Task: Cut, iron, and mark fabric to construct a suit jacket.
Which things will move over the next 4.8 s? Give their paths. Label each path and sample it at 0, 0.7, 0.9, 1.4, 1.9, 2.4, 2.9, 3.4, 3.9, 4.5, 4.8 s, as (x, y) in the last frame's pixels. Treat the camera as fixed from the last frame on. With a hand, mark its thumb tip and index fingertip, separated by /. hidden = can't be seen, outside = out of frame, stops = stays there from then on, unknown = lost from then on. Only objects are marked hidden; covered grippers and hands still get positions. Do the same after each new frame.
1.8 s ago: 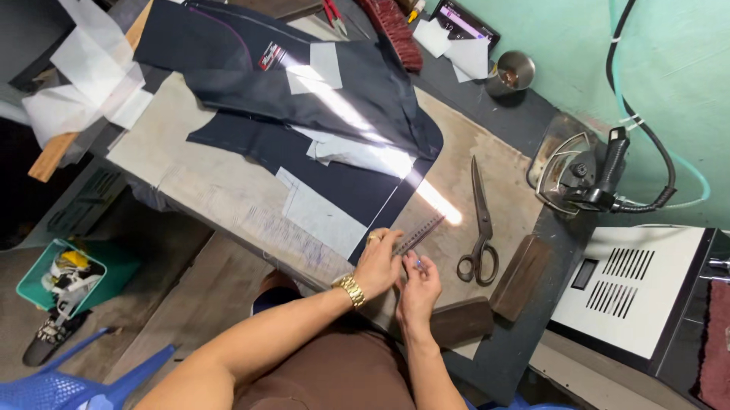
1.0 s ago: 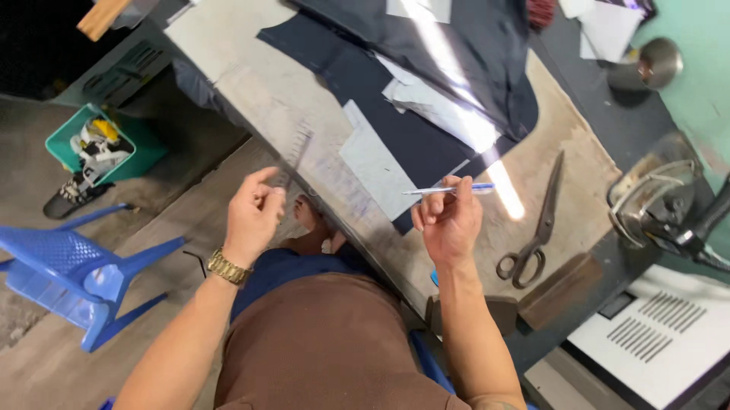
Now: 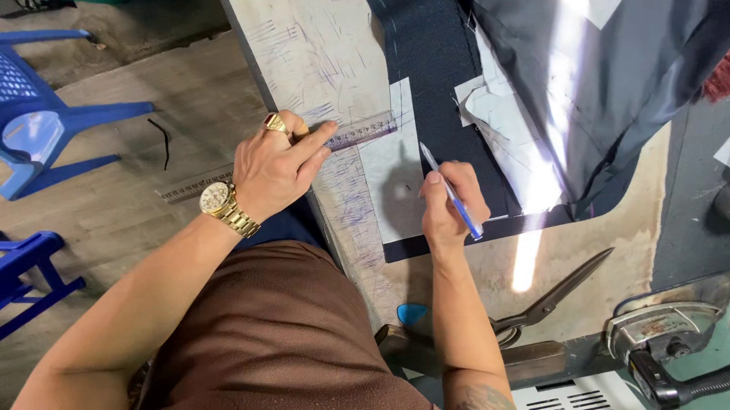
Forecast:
blue ballpoint pen: (451, 191) (443, 193) (443, 193) (443, 190) (418, 201) (384, 182) (385, 182) (384, 182) (385, 182) (387, 180) (432, 209)
right hand: (431, 167)/(428, 176) (425, 170)/(425, 173) (425, 170)/(425, 174) (426, 173)/(427, 177) (396, 176)/(399, 174) (371, 167)/(374, 162) (372, 165)/(373, 160) (371, 165)/(373, 160) (371, 165)/(373, 159) (373, 163)/(374, 158) (423, 188)/(410, 191)

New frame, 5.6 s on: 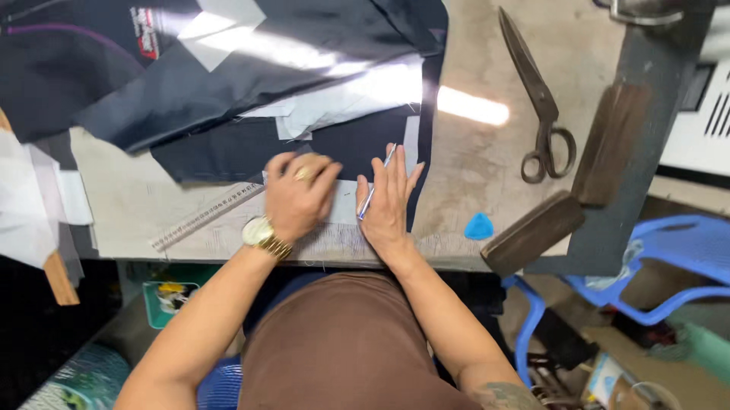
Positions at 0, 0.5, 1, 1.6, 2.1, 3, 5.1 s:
clear plastic ruler: (219, 208) (219, 208) (219, 208) (237, 191) (252, 177) (376, 209) (357, 214)
blue ballpoint pen: (376, 182) (391, 196) (398, 214) (407, 235) (466, 247) (444, 259) hidden
dark wooden tailor's block: (533, 232) (543, 224) (579, 261) (419, 163) (383, 161) stops
left hand: (333, 176)/(340, 166) (540, 277)/(578, 219) (575, 289)/(577, 262) (390, 185)/(436, 155) (254, 195)/(245, 169) (336, 215)/(349, 208) (295, 218)/(325, 215)
right hand: (362, 177)/(371, 162) (374, 190)/(393, 180) (383, 205)/(402, 193) (396, 222)/(411, 213) (461, 234)/(467, 229) (443, 245)/(447, 234) unknown

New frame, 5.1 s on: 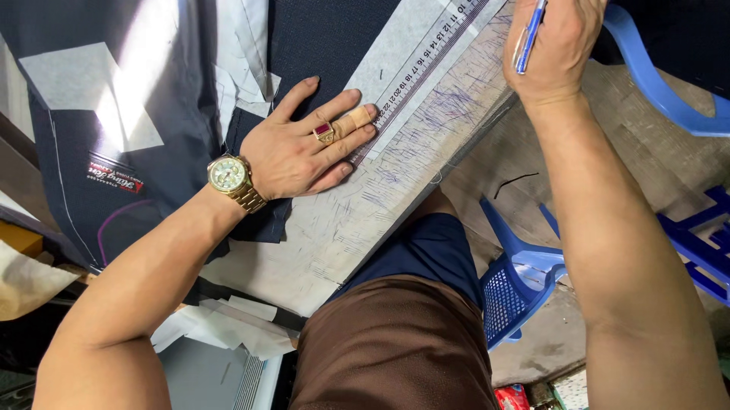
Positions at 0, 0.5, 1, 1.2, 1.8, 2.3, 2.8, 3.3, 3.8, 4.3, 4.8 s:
clear plastic ruler: (413, 77) (413, 78) (413, 79) (414, 78) (413, 76) (415, 78) (415, 77) (416, 74) (417, 71) (427, 61) (426, 64)
blue ballpoint pen: hidden hidden (538, 14) (539, 13) (537, 16) (539, 17) (538, 19) (542, 14) (541, 14) (541, 5) outside
left hand: (354, 166)/(375, 127) (355, 166)/(376, 127) (355, 164)/(376, 126) (355, 164)/(375, 127) (354, 166)/(374, 124) (354, 166)/(375, 125) (356, 165)/(376, 125) (358, 164)/(377, 124) (358, 164)/(378, 125) (371, 123)/(361, 123) (424, 90)/(461, 33)

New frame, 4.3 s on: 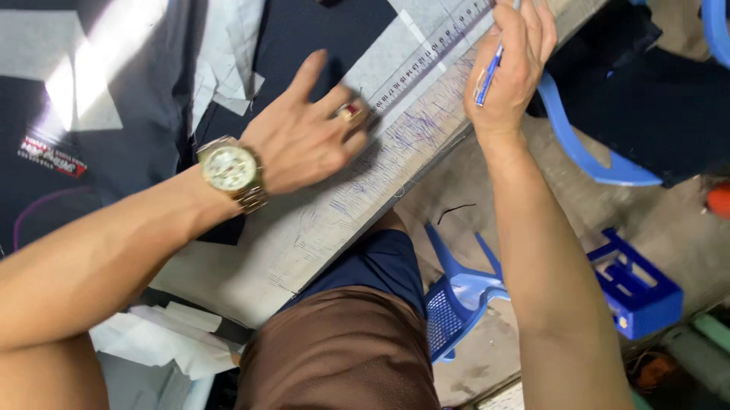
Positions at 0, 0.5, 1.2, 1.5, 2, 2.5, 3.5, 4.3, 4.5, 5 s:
clear plastic ruler: (401, 87) (400, 89) (405, 83) (397, 73) (403, 76) (403, 75) (409, 72) (413, 62) stops
blue ballpoint pen: (496, 57) (499, 45) (500, 46) (510, 114) (390, 188) (364, 208) (498, 33) (531, 42) (525, 48) (549, 28)
left hand: (348, 133)/(338, 133) (396, 112)/(431, 68) (396, 109)/(431, 63) (393, 108)/(431, 65) (393, 109)/(433, 68) (391, 106)/(432, 64) (394, 117)/(427, 69) (450, 60)/(451, 30) (451, 55)/(465, 11) (449, 54)/(460, 17)
right hand: (502, 30)/(491, 9) (496, 30)/(489, 12) (497, 27)/(488, 12) (489, 86)/(507, 55) (374, 171)/(375, 176) (345, 195)/(356, 198) (488, 26)/outside (515, 36)/(513, 22) (510, 32)/(500, 32) (525, 14)/(502, 37)

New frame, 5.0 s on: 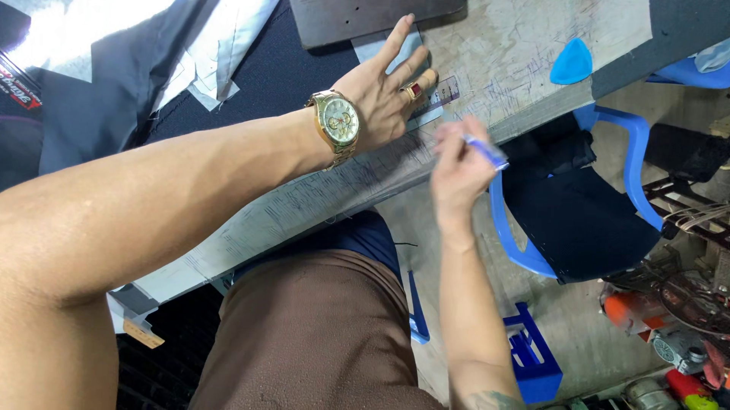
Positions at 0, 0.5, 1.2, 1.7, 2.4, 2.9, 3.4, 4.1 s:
clear plastic ruler: (376, 123) (376, 124) (276, 191) (250, 226) (177, 240) (194, 239) stops
blue ballpoint pen: (474, 143) (475, 146) (483, 70) (414, 3) outside (373, 270) (298, 370) (411, 74)
dark wooden tailor's block: (376, 16) (376, 16) (376, 16) outside outside outside stops
navy lined jacket panel: (148, 63) (148, 63) (148, 63) (148, 63) (148, 63) (148, 63) (148, 63) (118, 64)
left hand: (403, 131)/(423, 105) (403, 128)/(426, 102) (283, 191)/(266, 167) (242, 235)/(226, 238) (174, 271)/(154, 275) (429, 249)/(416, 247) (380, 306)/(390, 293) (248, 4)/outside
right hand: (461, 127)/(442, 136) (454, 132)/(436, 134) (475, 51)/(465, 31) (394, 44)/outside outside (378, 241)/(380, 238) (327, 312)/(323, 305) (426, 70)/(411, 39)

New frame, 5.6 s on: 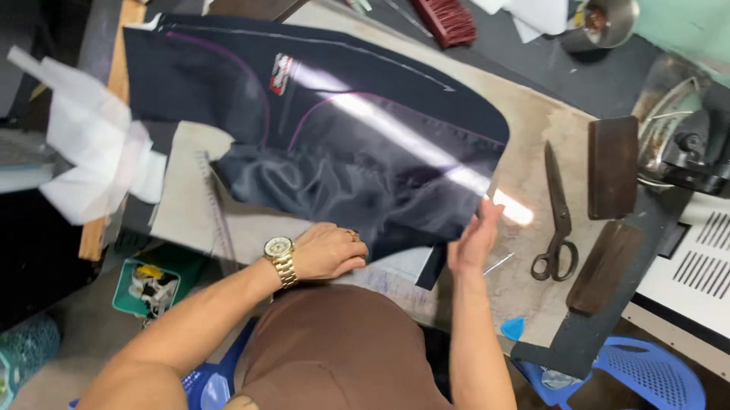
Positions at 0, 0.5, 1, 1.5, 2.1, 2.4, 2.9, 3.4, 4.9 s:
clear plastic ruler: (218, 216) (183, 218) (180, 212) stops
navy lined jacket panel: (331, 131) (344, 146) (328, 151) (326, 142) (334, 147) (331, 143) (328, 133) (336, 149) (353, 170)
left hand: (366, 263)/(359, 255) (188, 225)/(184, 209) (222, 175)/(222, 162) (241, 42)/(216, 25) (211, 46)/(193, 21) (200, 45)/(188, 26) (207, 48)/(211, 21) (340, 192)/(361, 176) (408, 241)/(402, 239)
right hand: (497, 205)/(478, 193) (456, 239)/(479, 236) (466, 261)/(484, 253) (513, 238)/(509, 234) (474, 191)/(486, 190) (469, 244)/(488, 243) (464, 265)/(467, 259) (421, 243)/(428, 235) (355, 235)/(361, 224)

